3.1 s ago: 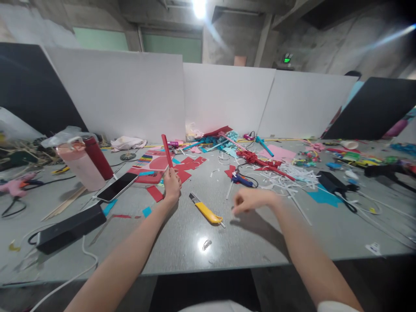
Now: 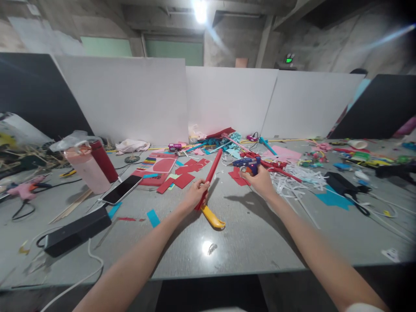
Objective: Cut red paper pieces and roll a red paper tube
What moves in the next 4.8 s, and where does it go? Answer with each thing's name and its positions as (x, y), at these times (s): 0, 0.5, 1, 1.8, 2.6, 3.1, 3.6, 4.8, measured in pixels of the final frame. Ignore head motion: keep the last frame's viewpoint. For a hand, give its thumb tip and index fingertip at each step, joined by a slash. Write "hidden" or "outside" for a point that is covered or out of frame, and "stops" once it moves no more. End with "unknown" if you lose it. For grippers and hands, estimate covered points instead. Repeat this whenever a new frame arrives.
red paper tube: (209, 179) (213, 182) stops
dark blue glue gun: (248, 163) (250, 163) (260, 159) (260, 159) (259, 160) (261, 159) stops
left hand: (211, 182)/(208, 188) (214, 186)/(211, 192) stops
right hand: (240, 172)/(247, 168) (248, 170)/(253, 170) (257, 167)/(261, 167) (259, 168)/(261, 170) (255, 165)/(260, 170) (259, 164)/(263, 170) (255, 164)/(262, 170) (253, 163)/(261, 175)

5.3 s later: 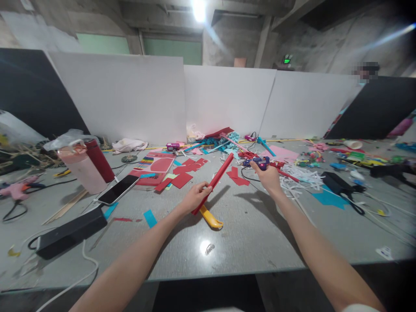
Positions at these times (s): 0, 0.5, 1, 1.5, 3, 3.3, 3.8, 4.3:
right hand: (251, 162)/(258, 174) (251, 164)/(258, 169) (253, 166)/(259, 170) (251, 168)/(255, 171) (245, 167)/(243, 168) (238, 170)/(238, 173) (247, 167)/(243, 173) (249, 166)/(244, 170)

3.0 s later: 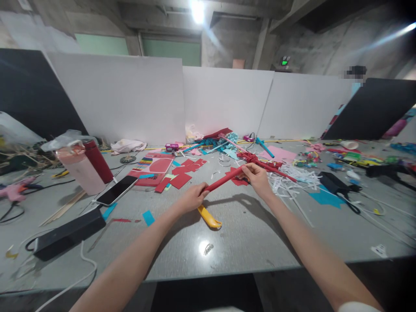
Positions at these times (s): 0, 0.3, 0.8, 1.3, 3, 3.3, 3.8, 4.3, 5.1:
red paper tube: (211, 187) (208, 186) (213, 189) (214, 188) (218, 194) (218, 197) (196, 192) (189, 184) (186, 174)
left hand: (209, 191)/(208, 195) (210, 192)/(207, 190) (215, 192)/(209, 199) (216, 191)/(210, 200) (221, 197)/(209, 205) (222, 198)/(209, 207) (198, 177)/(197, 183) (187, 176)/(189, 181) (189, 170)/(195, 177)

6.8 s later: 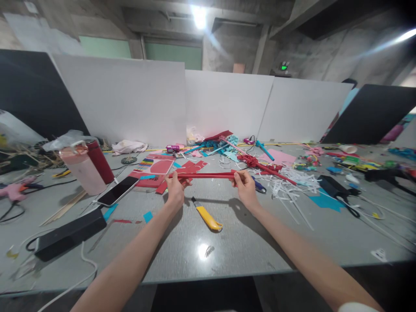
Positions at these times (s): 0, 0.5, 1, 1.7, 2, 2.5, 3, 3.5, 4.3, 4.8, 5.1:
red paper tube: (202, 176) (210, 176) (211, 176) (211, 175) (209, 174) (211, 175) (209, 175) (208, 176) (206, 173) (207, 174) (211, 172)
left hand: (177, 171)/(174, 174) (187, 176)/(184, 175) (189, 177)/(187, 176) (187, 176)/(184, 177) (185, 174)/(182, 173) (190, 176)/(188, 175) (187, 175)/(183, 174) (187, 174)/(183, 173) (184, 172)/(181, 172) (186, 172)/(183, 172) (185, 174)/(181, 176)
right hand: (236, 174)/(235, 176) (243, 171)/(241, 173) (244, 172)/(241, 170) (244, 171)/(241, 164) (241, 170)/(238, 168) (245, 169)/(248, 171) (243, 168)/(245, 171) (239, 173)/(238, 176) (244, 168)/(242, 173) (240, 179)/(240, 175) (241, 174)/(242, 170)

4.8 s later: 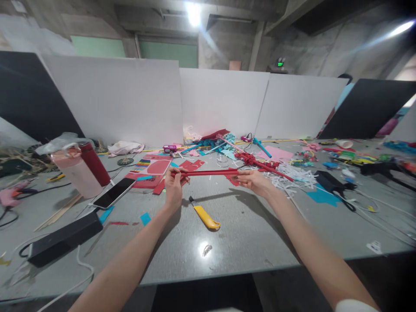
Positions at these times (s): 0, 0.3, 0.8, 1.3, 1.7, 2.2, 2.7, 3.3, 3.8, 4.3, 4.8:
red paper tube: (204, 173) (207, 171) (204, 171) (203, 173) (204, 175) (200, 180) (196, 181) (191, 178) (205, 185) (201, 183) (201, 189)
left hand: (182, 172)/(179, 172) (181, 174)/(177, 176) (177, 172)/(174, 173) (180, 171)/(177, 172) (178, 171)/(174, 171) (182, 171)/(176, 170) (196, 174)/(199, 179) (196, 174)/(198, 181) (204, 191)/(204, 191) (197, 188)/(202, 188) (207, 191)/(203, 192)
right hand: (236, 177)/(236, 173) (238, 172)/(239, 168) (240, 168)/(235, 170) (234, 169)/(234, 175) (239, 167)/(237, 165) (223, 186)/(225, 192) (217, 189)/(216, 194) (211, 193)/(207, 193) (234, 181)/(239, 177) (231, 174)/(232, 175) (236, 169)/(230, 178)

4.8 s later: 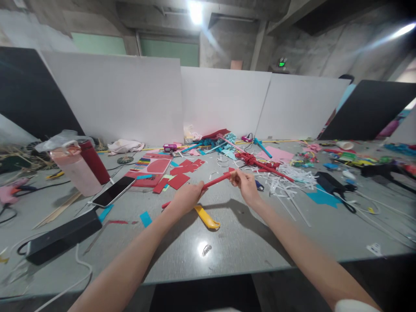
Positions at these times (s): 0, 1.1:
red paper tube: (201, 189) (193, 199)
left hand: (207, 191)/(202, 191) (192, 178)/(189, 185)

